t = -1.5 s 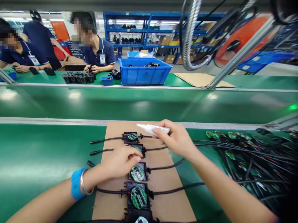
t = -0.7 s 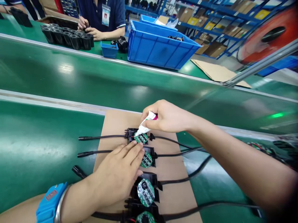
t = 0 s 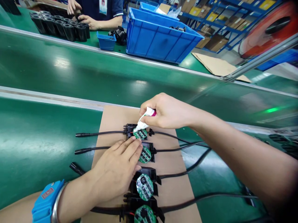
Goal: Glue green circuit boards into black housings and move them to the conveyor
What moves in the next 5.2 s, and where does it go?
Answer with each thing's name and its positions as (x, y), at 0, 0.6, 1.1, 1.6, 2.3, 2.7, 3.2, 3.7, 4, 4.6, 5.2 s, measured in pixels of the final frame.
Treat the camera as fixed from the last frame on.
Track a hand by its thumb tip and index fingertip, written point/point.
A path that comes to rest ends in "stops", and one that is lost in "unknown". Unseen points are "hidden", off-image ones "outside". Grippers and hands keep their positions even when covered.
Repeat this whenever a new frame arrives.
white glue tube: (144, 120) (152, 127) (153, 121) (164, 134) (158, 149) (162, 147) (164, 144) (158, 184) (164, 194) (167, 200) (169, 208)
left hand: (140, 163)/(143, 146) (138, 163)/(142, 146) (137, 163)/(142, 146) (137, 185)/(148, 171) (136, 190)/(148, 175) (136, 190)/(147, 175) (137, 194)/(149, 178) outside/(146, 219) outside/(143, 214) outside/(143, 216) outside/(142, 215)
right hand: (145, 119)/(144, 122) (152, 125)/(151, 130) (152, 121)/(152, 124) (159, 133)/(160, 137) (161, 148)/(162, 154) (163, 145)/(166, 151) (164, 144)/(164, 149) (162, 183)/(161, 191) (172, 194)/(178, 205) (174, 201)/(187, 213) (178, 209)/(188, 220)

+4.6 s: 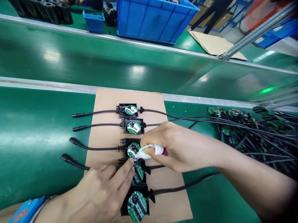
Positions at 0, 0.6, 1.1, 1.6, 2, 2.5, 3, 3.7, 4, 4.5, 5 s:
white glue tube: (149, 151) (150, 157) (149, 148) (163, 146) (165, 173) (144, 177) (152, 192) (153, 181) (165, 194) (151, 222) outside
left hand: (119, 185)/(134, 170) (118, 186)/(133, 169) (118, 186)/(133, 169) (118, 187)/(133, 171) outside/(135, 199) (114, 219)/(132, 193) (112, 216)/(131, 193) (111, 215)/(130, 193) outside outside outside
right hand: (155, 152)/(162, 155) (157, 157)/(163, 160) (153, 147)/(162, 154) (160, 153)/(160, 150) (161, 177)/(155, 176) (144, 183)/(139, 190) (161, 199)/(149, 208) (161, 187)/(156, 198) (166, 201)/(157, 209) outside outside

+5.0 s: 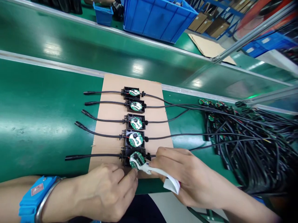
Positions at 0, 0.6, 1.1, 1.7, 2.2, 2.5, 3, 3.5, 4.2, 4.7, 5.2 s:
white glue tube: (162, 175) (158, 165) (170, 157) (148, 145) (179, 99) (181, 85) (183, 90) stops
left hand: (128, 192)/(139, 181) (127, 191)/(138, 181) (127, 192)/(139, 179) (129, 191)/(139, 180) (134, 183)/(142, 179) (131, 173)/(138, 170) (123, 166)/(135, 165) (134, 168)/(137, 153) (129, 169)/(134, 133) (122, 159)/(131, 129) (120, 158)/(126, 128)
right hand: (164, 171)/(154, 176) (162, 159)/(149, 162) (169, 155)/(161, 157) (156, 147)/(153, 153) (193, 96)/(201, 99) (200, 70)/(195, 72) (187, 106)/(189, 108) (170, 155)/(170, 159) (143, 171)/(152, 159) (141, 169)/(150, 160) (142, 166)/(150, 160)

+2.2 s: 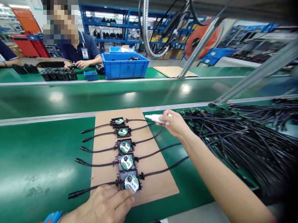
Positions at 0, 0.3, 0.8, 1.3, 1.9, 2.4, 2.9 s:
white glue tube: (156, 118) (156, 107) (159, 109) stops
left hand: (125, 203)/(134, 199) (123, 196)/(130, 192) (114, 188)/(123, 185) (118, 185)/(123, 173) (120, 192)/(120, 156) (116, 184)/(119, 153) (114, 184)/(116, 154)
right hand: (156, 117)/(162, 117) (158, 97)/(157, 98) (155, 125)/(156, 126) (153, 169)/(153, 172) (137, 194)/(141, 178) (136, 191)/(140, 179) (137, 188)/(141, 179)

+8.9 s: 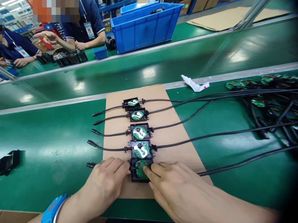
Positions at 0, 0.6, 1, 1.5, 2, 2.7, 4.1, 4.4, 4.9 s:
left hand: (123, 170)/(130, 167) (128, 177)/(136, 170) (130, 184)/(146, 180) (135, 188)/(152, 170) (136, 189)/(152, 173) (120, 152)/(122, 153) (125, 150)/(131, 151) (127, 150)/(131, 152) (139, 160)/(145, 157)
right hand: (156, 183)/(150, 179) (158, 188)/(150, 178) (165, 182)/(164, 190) (168, 177)/(163, 182) (162, 172)/(162, 181) (173, 161)/(169, 164) (150, 157)/(144, 151) (150, 162)/(145, 155) (163, 159)/(158, 156)

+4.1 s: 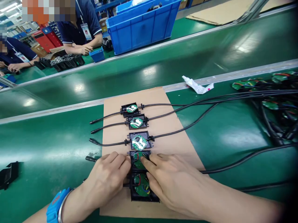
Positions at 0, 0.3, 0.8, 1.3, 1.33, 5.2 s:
round green circuit board with black cables: (139, 161) (139, 159) (142, 161) (144, 162) (144, 162) (134, 173)
left hand: (122, 164)/(130, 164) (125, 164)/(130, 164) (138, 175)/(145, 171) (137, 174)/(144, 172) (137, 175)/(144, 172) (107, 146)/(116, 138)
right hand: (151, 171)/(144, 163) (150, 176)/(145, 167) (164, 173)/(159, 169) (160, 160)/(161, 166) (161, 160)/(161, 167) (152, 136)/(148, 137)

